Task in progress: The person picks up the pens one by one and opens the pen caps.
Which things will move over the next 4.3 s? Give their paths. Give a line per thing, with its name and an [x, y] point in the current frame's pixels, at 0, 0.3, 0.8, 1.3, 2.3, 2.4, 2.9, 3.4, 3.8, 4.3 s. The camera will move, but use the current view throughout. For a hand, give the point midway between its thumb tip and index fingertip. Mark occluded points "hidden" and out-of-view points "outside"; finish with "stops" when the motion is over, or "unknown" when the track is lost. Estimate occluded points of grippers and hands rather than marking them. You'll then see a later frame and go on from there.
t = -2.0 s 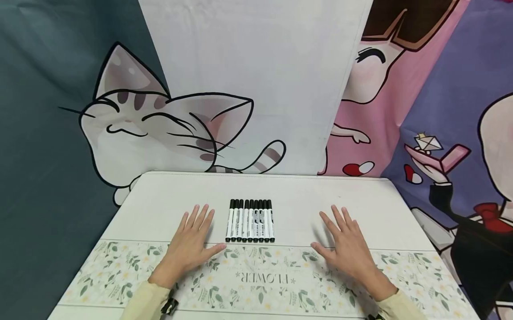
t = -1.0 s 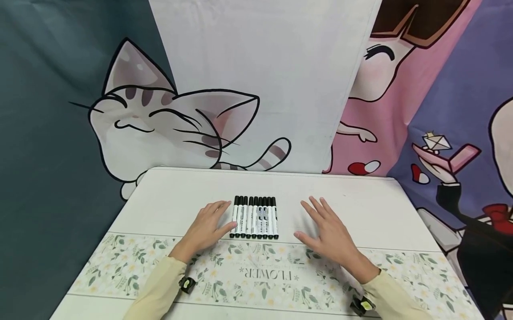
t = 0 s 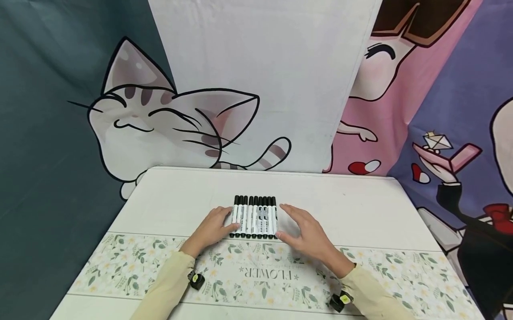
white marker pen: [235, 216] [233, 216] [233, 216] [230, 213] [232, 204] [233, 204] [235, 209] [245, 218] [250, 222] [251, 225]
black pen cap: [236, 200] [236, 200] [235, 199] [233, 198] [240, 188] [243, 188] [250, 194] [264, 207] [270, 214] [271, 218]
left hand: [234, 216] [234, 218] [232, 220] [227, 219] [225, 215] [226, 215] [229, 216] [239, 223] [243, 228] [244, 230]
right hand: [278, 220] [276, 219] [275, 218] [277, 216] [288, 209] [290, 207] [292, 199] [280, 203] [269, 212] [267, 221]

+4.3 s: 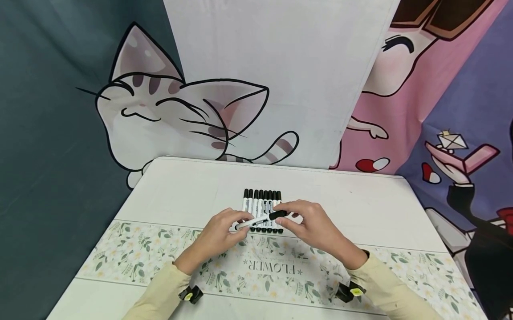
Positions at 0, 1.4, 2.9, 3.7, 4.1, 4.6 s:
white marker pen: [258, 220] [262, 225] [262, 225] [253, 215] [243, 200] [222, 188]
black pen cap: [278, 214] [281, 219] [284, 218] [293, 209] [301, 207] [311, 206]
left hand: [250, 225] [257, 230] [258, 230] [250, 222] [239, 211] [218, 197]
right hand: [274, 216] [277, 222] [281, 222] [291, 212] [299, 209] [310, 208]

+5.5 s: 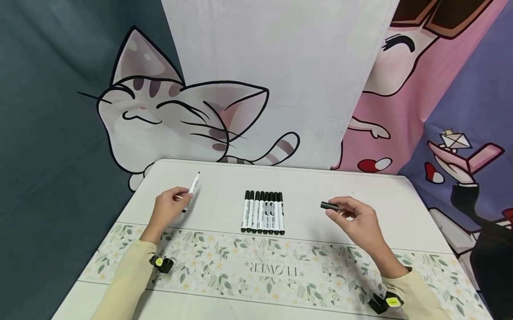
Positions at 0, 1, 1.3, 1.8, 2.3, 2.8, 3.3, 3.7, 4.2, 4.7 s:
white marker pen: [192, 189] [184, 198] stops
black pen cap: [329, 206] [339, 208] [345, 208] [356, 206] [363, 201] [370, 195] [377, 192] [378, 188] [373, 184] [365, 188]
left hand: [188, 193] [181, 202] [181, 202] [184, 197] [197, 194] [215, 201] [228, 210] [232, 214] [236, 217] [242, 219]
right hand: [329, 209] [340, 212] [346, 211] [356, 208] [363, 204] [372, 198] [380, 193] [381, 190] [376, 188] [369, 191]

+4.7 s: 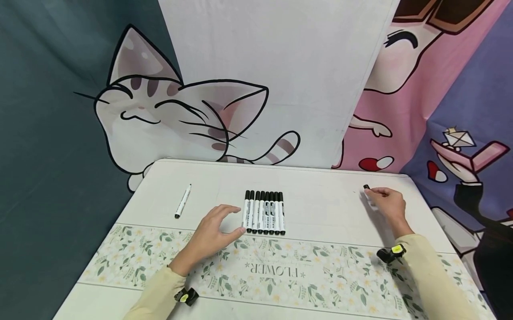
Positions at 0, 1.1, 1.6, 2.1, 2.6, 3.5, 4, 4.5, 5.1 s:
black pen cap: [367, 188] [361, 196] stops
left hand: [242, 220] [243, 221] [240, 209] [242, 206] [245, 208] [245, 210] [244, 212] [237, 215] [237, 208]
right hand: [370, 190] [364, 199] [366, 188] [353, 190] [324, 205] [302, 215] [304, 215] [306, 210] [309, 206]

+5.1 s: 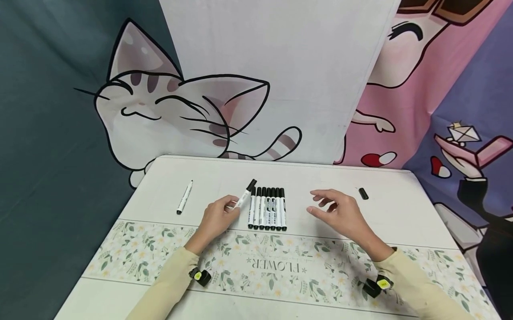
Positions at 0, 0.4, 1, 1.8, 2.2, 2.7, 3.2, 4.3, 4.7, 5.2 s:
white marker pen: [243, 199] [245, 202] [256, 212] [265, 224] [267, 223] [267, 223] [266, 226] [268, 228] [267, 228] [260, 228]
black pen cap: [252, 185] [260, 187] [274, 204] [285, 219] [286, 219] [285, 217] [284, 222] [287, 223] [287, 224] [294, 220]
left hand: [238, 204] [244, 205] [253, 216] [263, 226] [266, 227] [267, 228] [266, 230] [267, 231] [266, 232] [260, 231]
right hand: [310, 202] [313, 196] [299, 204] [282, 223] [283, 222] [281, 219] [280, 225] [283, 226] [283, 227] [291, 223]

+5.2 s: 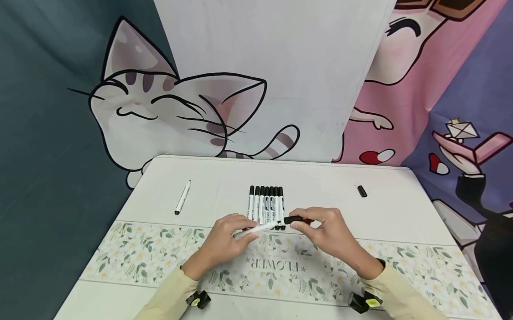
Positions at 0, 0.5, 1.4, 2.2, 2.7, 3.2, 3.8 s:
white marker pen: [258, 228] [237, 214] [197, 186] [176, 185] [175, 191] stops
black pen cap: [293, 220] [301, 214] [318, 207] [322, 204] [326, 203] [333, 200] [348, 189]
left hand: [258, 231] [238, 217] [194, 190] [173, 185] [172, 190] [173, 192] [174, 194]
right hand: [289, 223] [299, 217] [317, 210] [324, 207] [329, 206] [335, 204] [351, 193]

